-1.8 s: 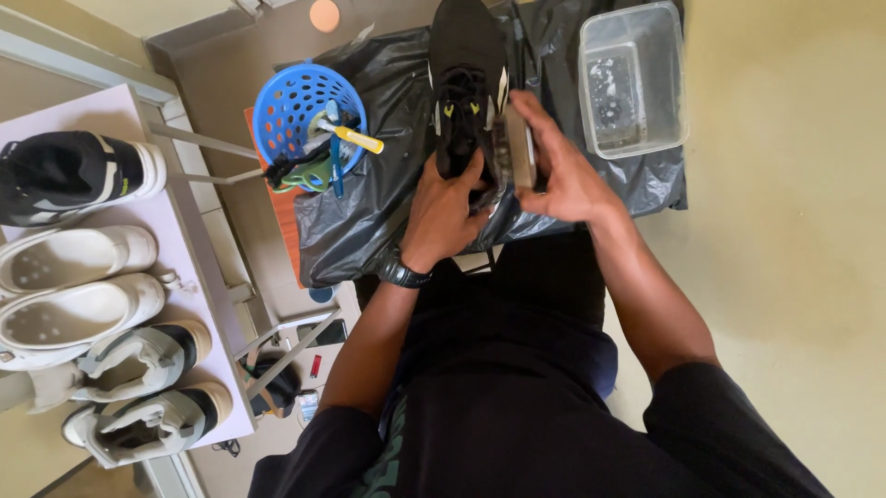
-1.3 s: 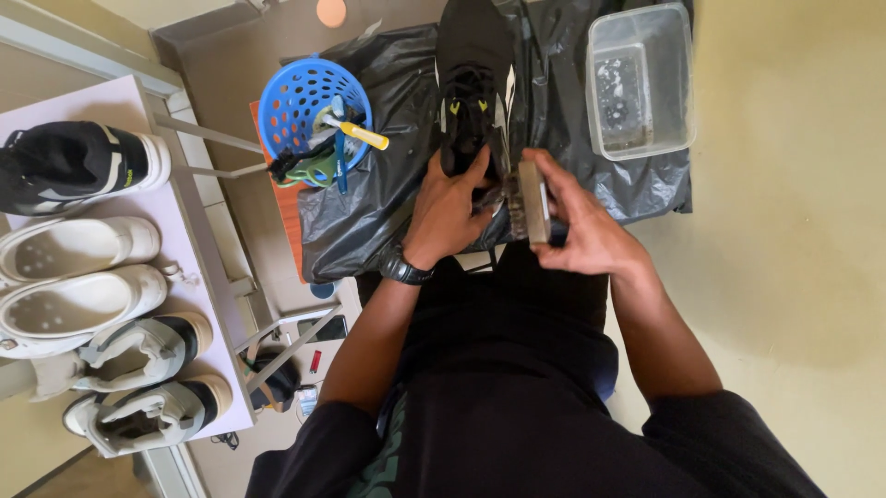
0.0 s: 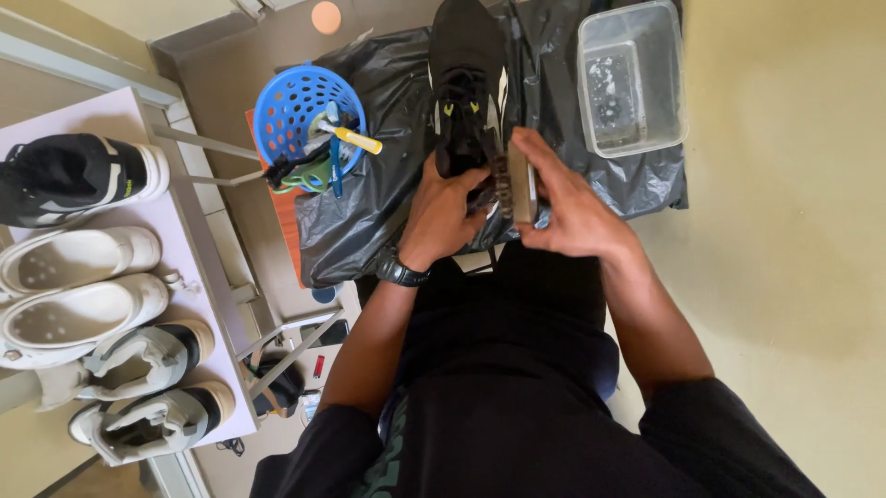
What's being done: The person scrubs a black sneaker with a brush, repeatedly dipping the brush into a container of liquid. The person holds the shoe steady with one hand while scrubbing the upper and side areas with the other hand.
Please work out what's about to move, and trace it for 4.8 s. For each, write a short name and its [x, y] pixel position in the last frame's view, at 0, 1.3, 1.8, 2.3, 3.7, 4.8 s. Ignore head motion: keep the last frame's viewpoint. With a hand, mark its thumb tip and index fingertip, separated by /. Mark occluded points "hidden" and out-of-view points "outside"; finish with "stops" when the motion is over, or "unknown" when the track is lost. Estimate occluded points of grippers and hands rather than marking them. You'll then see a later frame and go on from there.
wooden scrub brush: [519, 184] [518, 176] [520, 124] [495, 219] [481, 245] [488, 227]
left hand: [488, 207]/[489, 164] [489, 208]/[490, 164] [491, 208]/[490, 166] [465, 197]/[479, 178] [487, 191]/[489, 184] [481, 182]/[494, 180]
right hand: [518, 235]/[515, 140] [511, 228]/[523, 125] [506, 167]/[531, 63] [467, 250]/[517, 174] [454, 286]/[506, 212] [465, 278]/[513, 199]

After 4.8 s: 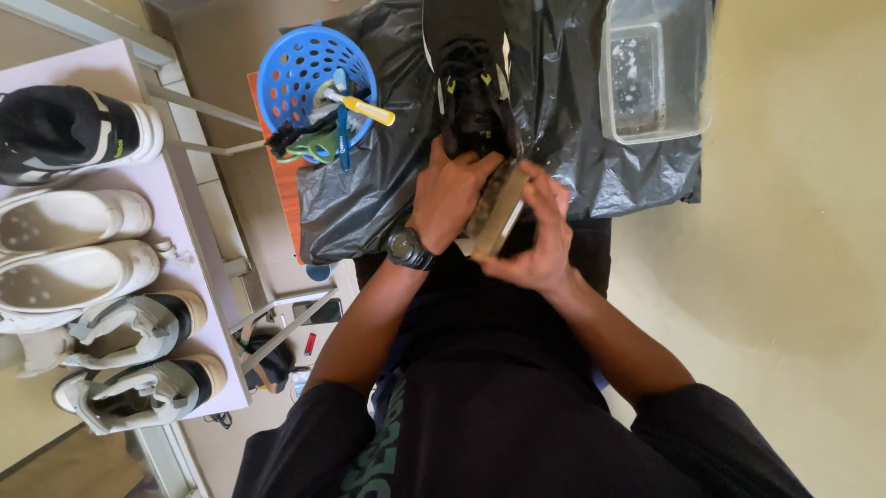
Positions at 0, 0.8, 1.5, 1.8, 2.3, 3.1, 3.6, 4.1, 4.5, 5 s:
wooden scrub brush: [497, 210] [507, 196] [554, 151] [511, 193] [532, 165] [507, 217] [548, 107] [533, 181] [540, 126] [539, 153]
left hand: [491, 163]/[504, 161] [490, 171]/[497, 159] [509, 194]/[497, 168] [495, 178]/[496, 163] [503, 189]/[496, 163] [483, 172]/[502, 161] [511, 202]/[495, 159] [502, 199]/[495, 159] [508, 204]/[496, 160] [504, 198]/[503, 143]
right hand: [470, 262]/[525, 182] [470, 233]/[528, 165] [511, 176]/[592, 122] [475, 228]/[536, 169] [496, 198]/[567, 133] [482, 269]/[534, 186] [525, 145]/[580, 58] [518, 222]/[551, 137] [522, 166]/[548, 73] [521, 203]/[551, 99]

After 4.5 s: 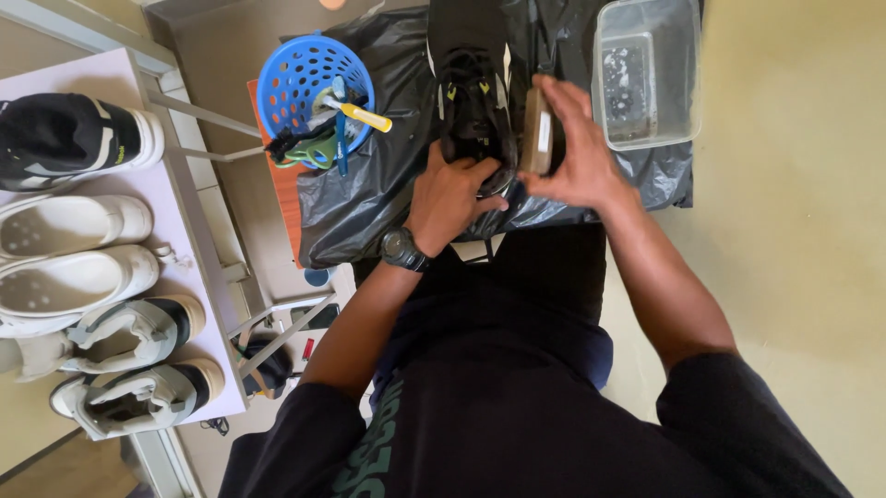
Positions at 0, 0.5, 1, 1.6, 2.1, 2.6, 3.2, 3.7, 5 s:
wooden scrub brush: [536, 133] [535, 159] [529, 182] [533, 123] [524, 193] [529, 127] [518, 188] [533, 107] [531, 106]
left hand: [505, 209]/[493, 166] [501, 203]/[500, 149] [501, 200]/[515, 100] [481, 154]/[504, 98] [482, 148]/[502, 97] [481, 140]/[506, 93] [483, 146]/[505, 98] [487, 139]/[505, 94] [485, 149]/[495, 101]
right hand: [518, 172]/[544, 82] [518, 207]/[547, 107] [515, 229]/[547, 132] [514, 173]/[568, 63] [513, 236]/[556, 137] [509, 174]/[558, 65] [509, 234]/[549, 129] [512, 152]/[560, 46] [508, 158]/[557, 32]

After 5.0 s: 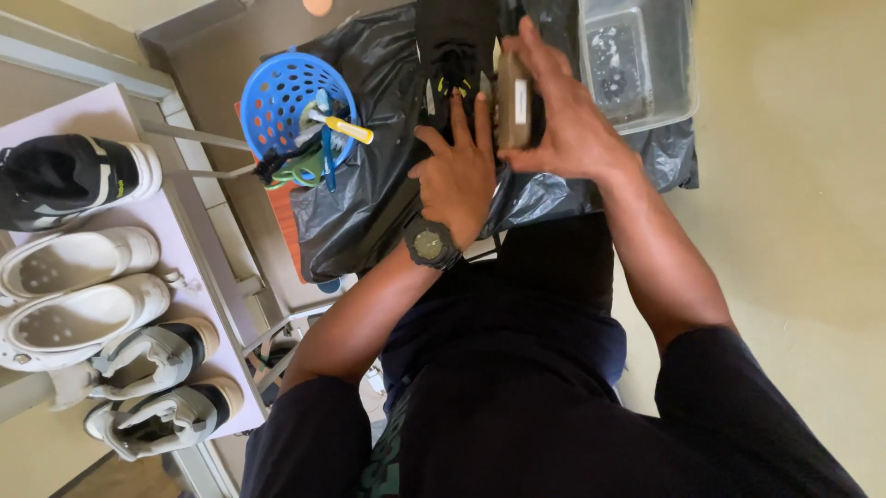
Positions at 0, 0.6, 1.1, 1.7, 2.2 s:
wooden scrub brush: [514, 102] [517, 168] [510, 119] [515, 162] [507, 120]
right hand: [497, 156]/[531, 23] [505, 223]/[529, 101] [497, 176]/[512, 41] [506, 216]/[519, 90] [498, 180]/[500, 42]

